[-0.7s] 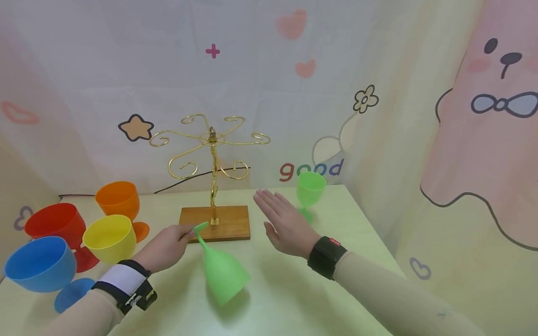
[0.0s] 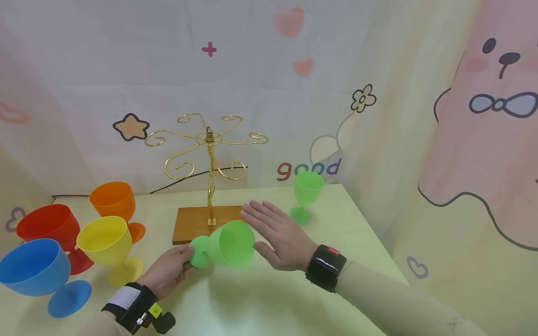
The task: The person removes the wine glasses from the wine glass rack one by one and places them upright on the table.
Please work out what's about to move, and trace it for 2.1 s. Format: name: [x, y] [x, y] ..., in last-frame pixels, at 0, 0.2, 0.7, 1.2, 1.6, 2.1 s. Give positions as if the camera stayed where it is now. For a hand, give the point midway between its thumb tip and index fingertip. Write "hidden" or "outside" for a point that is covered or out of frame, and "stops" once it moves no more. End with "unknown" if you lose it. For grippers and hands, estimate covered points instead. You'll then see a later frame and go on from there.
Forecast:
green plastic wine glass: [225, 246] [216, 238] [218, 247] [225, 254] [266, 229] hidden
left hand: [206, 241] [210, 246] [217, 256] [225, 265] [211, 247] unknown
right hand: [253, 224] [248, 233] [243, 246] [242, 252] [274, 231] unknown

